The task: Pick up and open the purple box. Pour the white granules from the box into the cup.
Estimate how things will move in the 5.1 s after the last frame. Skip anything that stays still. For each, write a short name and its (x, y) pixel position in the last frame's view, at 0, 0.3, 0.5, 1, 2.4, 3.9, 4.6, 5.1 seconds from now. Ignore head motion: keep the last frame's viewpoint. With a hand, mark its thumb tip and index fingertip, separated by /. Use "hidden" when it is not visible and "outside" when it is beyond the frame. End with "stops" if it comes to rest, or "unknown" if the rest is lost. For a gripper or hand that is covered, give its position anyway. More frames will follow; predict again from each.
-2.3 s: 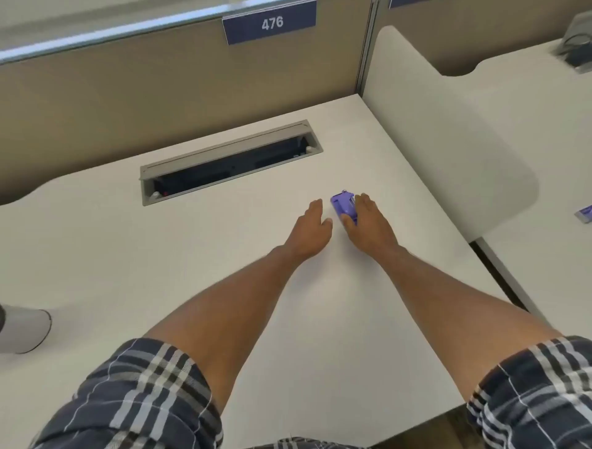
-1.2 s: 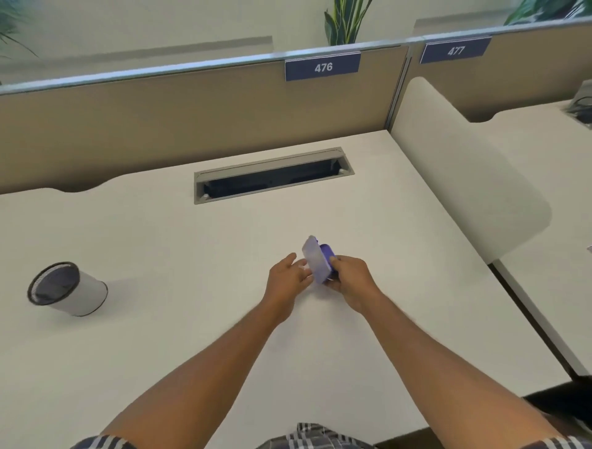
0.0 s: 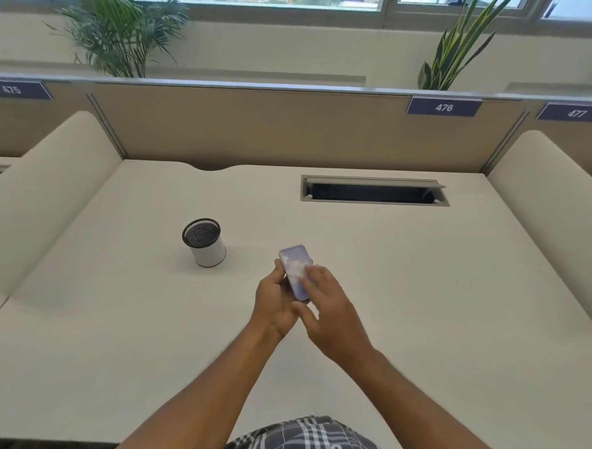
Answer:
purple box (hole punch): (296, 273) (299, 273) (299, 271) (298, 272) (299, 282) (294, 278) (294, 273) (279, 277)
translucent plastic lid: (297, 269) (300, 269) (300, 268) (299, 269) (299, 280) (296, 274) (315, 246) (304, 253)
left hand: (281, 261)/(305, 262) (285, 262)/(310, 265) (285, 261)/(311, 264) (283, 261)/(308, 265) (280, 263)/(303, 261) (280, 261)/(304, 262) (272, 262)/(295, 257) (257, 267)/(280, 260)
right hand: (300, 302)/(301, 276) (305, 299)/(305, 277) (305, 298)/(305, 278) (303, 296)/(303, 277) (309, 244)/(301, 242) (289, 300)/(296, 265) (333, 255)/(313, 254) (319, 263)/(308, 261)

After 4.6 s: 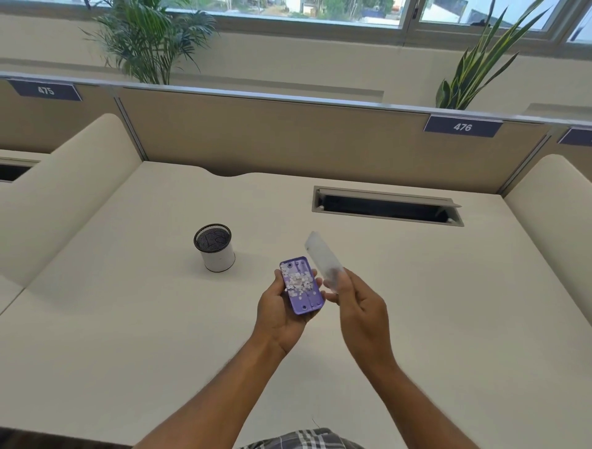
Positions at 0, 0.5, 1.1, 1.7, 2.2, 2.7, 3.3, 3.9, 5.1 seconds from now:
purple box (hole punch): (302, 285) (287, 288) (243, 281) (207, 243) (191, 217) (195, 220) (198, 218) (204, 218) (204, 215)
translucent plastic lid: (326, 261) (312, 267) (298, 304) (284, 301) stops
left hand: (281, 272)/(304, 269) (265, 277)/(288, 271) (222, 268)/(246, 264) (191, 233)/(207, 230) (179, 209)/(190, 207) (182, 212)/(188, 206) (191, 213)/(194, 202) (200, 218)/(202, 205) (197, 217)/(199, 200)
right hand: (343, 272)/(323, 269) (328, 278)/(317, 275) (309, 324)/(304, 318) (302, 300)/(315, 294) (275, 270)/(278, 264) (271, 268)/(271, 263) (240, 246)/(236, 237) (218, 237)/(211, 233) (220, 234)/(213, 229)

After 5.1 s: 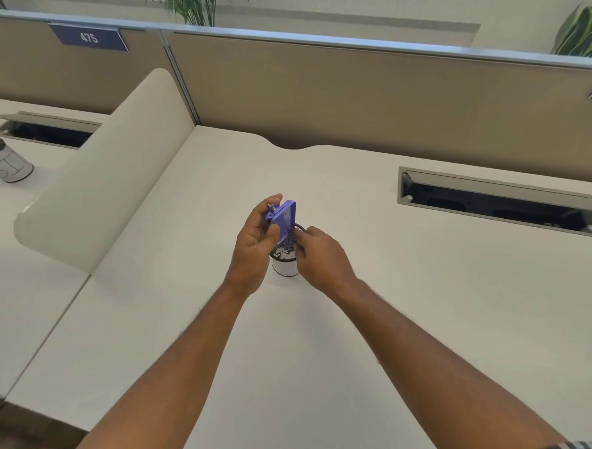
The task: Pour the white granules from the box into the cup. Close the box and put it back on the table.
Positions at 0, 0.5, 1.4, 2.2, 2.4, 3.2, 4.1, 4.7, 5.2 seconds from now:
purple box (hole punch): (283, 221) (279, 220) (272, 222) (311, 296) (334, 308) (394, 323) (430, 330) (455, 337) (448, 334)
translucent plastic lid: (384, 344) (384, 344) (384, 344) (382, 323) (380, 312) (408, 329) (449, 333) hidden hidden
left hand: (276, 225)/(277, 200) (271, 223)/(273, 197) (254, 215)/(259, 200) (290, 284)/(299, 265) (311, 294)/(321, 274) (388, 311)/(392, 293) (420, 311)/(422, 298) (430, 326)/(427, 305) (420, 324)/(421, 307)
right hand: (300, 243)/(290, 234) (300, 242)/(288, 231) (376, 296)/(385, 288) (383, 318)/(376, 326) (377, 308)/(365, 289) (399, 352)/(396, 311) (463, 368)/(447, 340) (492, 348)/(482, 348) (479, 393)/(467, 343)

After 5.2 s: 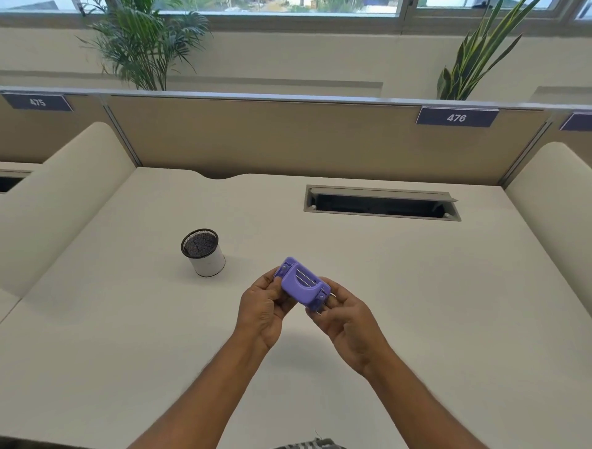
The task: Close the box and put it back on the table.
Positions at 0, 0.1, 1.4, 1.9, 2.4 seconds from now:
purple box (hole punch): (302, 283) (305, 285) (386, 293) (461, 269) (477, 258)
left hand: (286, 281)/(288, 270) (289, 283)/(290, 272) (377, 284)/(382, 283) (436, 278)/(426, 264) (435, 282)/(424, 259)
right hand: (321, 319)/(312, 285) (318, 315)/(314, 284) (384, 307)/(394, 273) (458, 282)/(474, 259) (480, 272)/(490, 253)

